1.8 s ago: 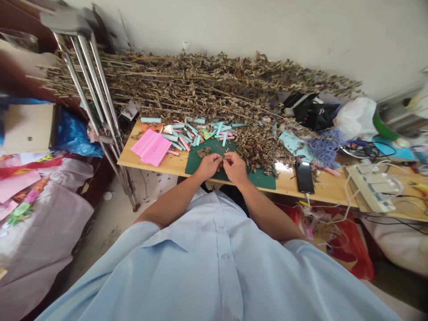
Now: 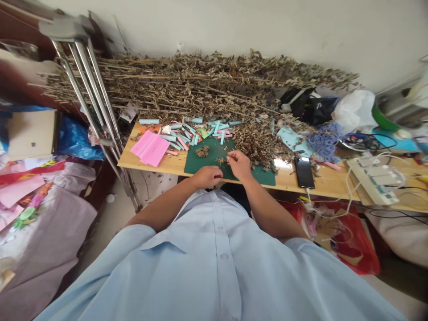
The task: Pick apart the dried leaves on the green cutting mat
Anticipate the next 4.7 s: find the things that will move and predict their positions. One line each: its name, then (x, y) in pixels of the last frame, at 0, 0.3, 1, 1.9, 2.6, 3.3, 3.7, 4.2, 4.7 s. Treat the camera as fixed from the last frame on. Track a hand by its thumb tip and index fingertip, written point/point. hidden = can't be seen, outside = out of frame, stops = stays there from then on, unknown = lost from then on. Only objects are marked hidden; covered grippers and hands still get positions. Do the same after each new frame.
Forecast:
small dried leaf sprig: (221, 161) (221, 161) (224, 161) (223, 160) (225, 155) (224, 157) (228, 157) (227, 157) (227, 176)
left hand: (224, 180)/(223, 181) (219, 167)/(219, 168) (220, 164)/(220, 159) (217, 154)/(221, 152) (219, 158)/(223, 154) (223, 160)/(225, 159) (222, 160)/(223, 163) (220, 160)/(222, 162) (219, 159)/(220, 157)
right hand: (228, 157)/(228, 155) (226, 158)/(223, 157) (229, 161)/(226, 159) (244, 158)/(241, 156) (229, 160)/(226, 153) (225, 160)/(226, 154) (227, 158)/(229, 152) (227, 159)/(229, 153) (228, 180)/(225, 177)

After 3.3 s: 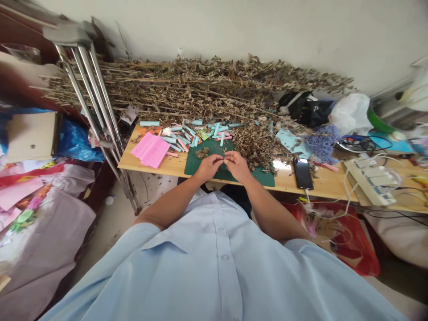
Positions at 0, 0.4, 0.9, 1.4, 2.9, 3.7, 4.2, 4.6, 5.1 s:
small dried leaf sprig: (223, 159) (227, 158) (227, 159) (227, 177) hidden hidden hidden hidden hidden
right hand: (225, 161)/(225, 155) (227, 159)/(229, 154) (227, 160)/(228, 154) (228, 181)/(224, 178) (232, 157)/(233, 155) (234, 157)/(232, 147) (231, 153)/(227, 145) (227, 157)/(219, 147) (231, 152)/(227, 149)

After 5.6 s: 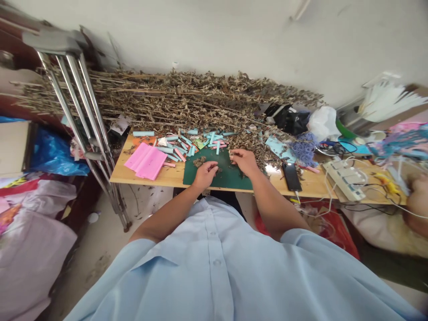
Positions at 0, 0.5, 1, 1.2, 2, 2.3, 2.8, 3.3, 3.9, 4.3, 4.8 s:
clump of brown dried leaves: (233, 160) (221, 164) (223, 167) (222, 166) (220, 167) (219, 169) stops
left hand: (217, 167)/(218, 164) (223, 166)/(225, 157) (222, 164)/(226, 161) (221, 163)/(225, 160) (222, 163)/(221, 161) (223, 167)/(219, 164) stops
right hand: (231, 157)/(230, 152) (222, 163)/(222, 160) (225, 164)/(223, 162) (224, 163)/(223, 161) (226, 165)/(219, 165) (223, 167)/(223, 165) (222, 169)/(220, 169) stops

